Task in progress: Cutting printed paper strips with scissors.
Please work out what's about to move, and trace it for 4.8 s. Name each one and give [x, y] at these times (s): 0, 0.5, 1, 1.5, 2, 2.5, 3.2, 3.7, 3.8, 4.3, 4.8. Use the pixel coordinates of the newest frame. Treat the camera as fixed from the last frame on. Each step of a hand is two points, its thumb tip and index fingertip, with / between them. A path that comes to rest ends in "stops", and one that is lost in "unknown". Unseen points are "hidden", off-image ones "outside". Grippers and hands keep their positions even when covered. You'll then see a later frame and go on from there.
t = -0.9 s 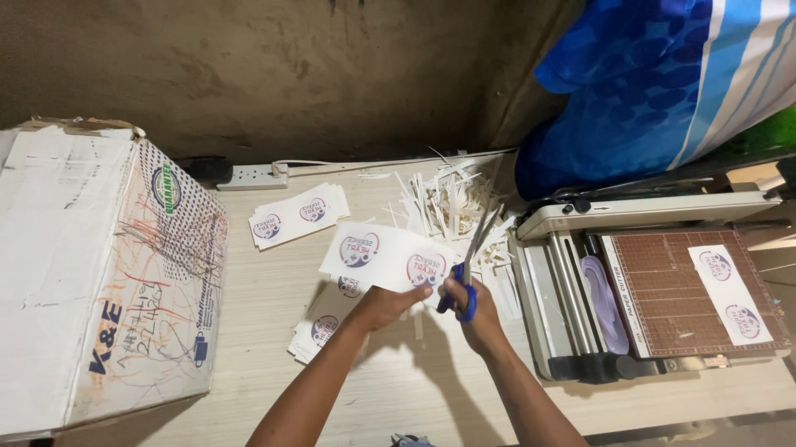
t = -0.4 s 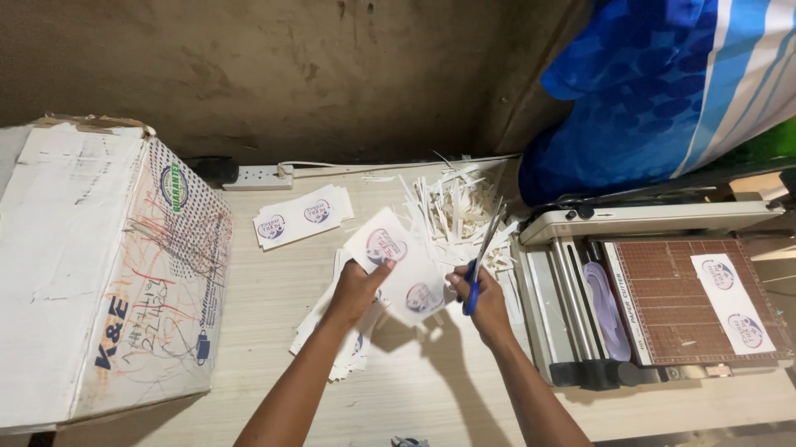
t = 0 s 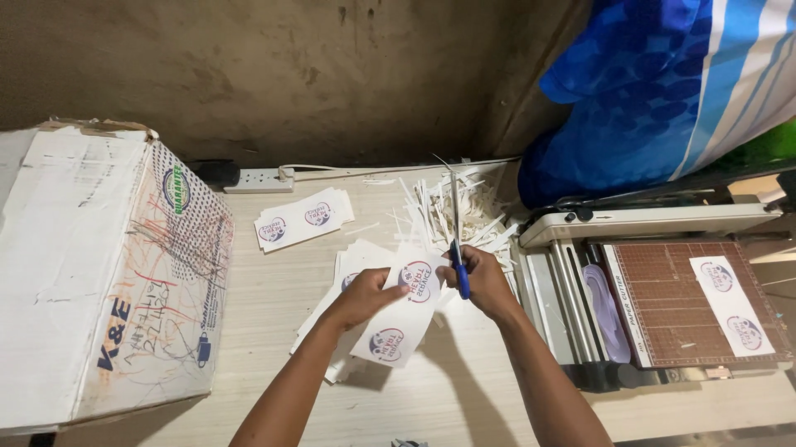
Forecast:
blue-handled scissors: [458, 252] [450, 261] [409, 306] [412, 300] [420, 291] [430, 288] [461, 268] [420, 306] [412, 310] [414, 302] [414, 300]
white paper strip with two printed logos: [403, 305] [364, 269] [337, 244] [342, 242] [356, 250] [371, 254] [405, 247] [371, 209] [366, 206] [375, 207] [375, 207]
left hand: [410, 292]/[405, 291] [416, 288]/[413, 270] [385, 247]/[384, 239] [391, 247]/[390, 242] [401, 257]/[401, 250] [414, 262]/[415, 258] [414, 290]/[414, 280] [383, 250]/[378, 243] [380, 245]/[375, 236] [387, 247]/[384, 236] [389, 248]/[388, 240]
right hand: [437, 271]/[444, 266] [426, 275]/[427, 277] [391, 329]/[397, 326] [394, 317]/[401, 323] [399, 310]/[408, 316] [409, 306]/[419, 316] [432, 287]/[439, 286] [402, 329]/[408, 325] [397, 334]/[402, 332] [396, 324]/[403, 327] [395, 320]/[405, 329]

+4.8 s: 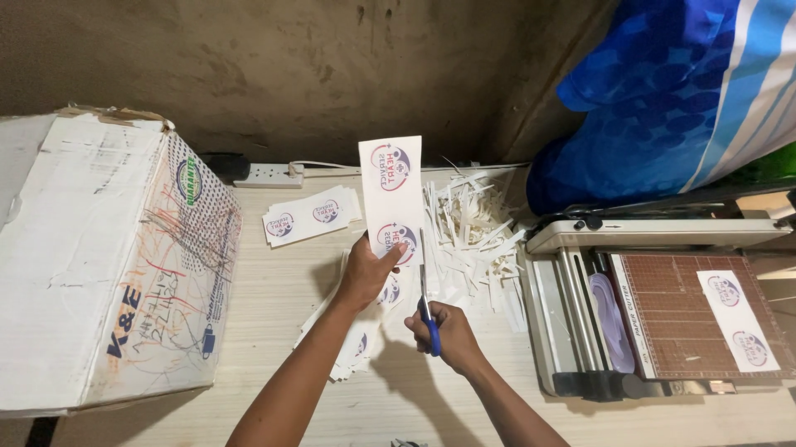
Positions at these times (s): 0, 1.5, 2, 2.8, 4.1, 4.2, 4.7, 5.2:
blue-handled scissors: [425, 299] [445, 282] [453, 274] [455, 269] [464, 258] [453, 265] [420, 302] [421, 296]
white paper strip with two printed logos: [393, 205] [419, 233] [428, 240] [429, 243] [401, 230] [396, 219] [382, 199] [387, 196]
left hand: [405, 245]/[403, 238] [423, 275]/[421, 262] [427, 283]/[428, 270] [432, 287]/[432, 270] [425, 268]/[409, 251] [408, 259]/[400, 248] [394, 241]/[390, 229] [398, 238]/[392, 225]
right hand: [407, 318]/[415, 327] [419, 292]/[424, 300] [427, 278]/[429, 287] [430, 272]/[432, 281] [434, 273]/[438, 272] [431, 278]/[435, 278] [402, 326]/[408, 326] [404, 315]/[410, 323]

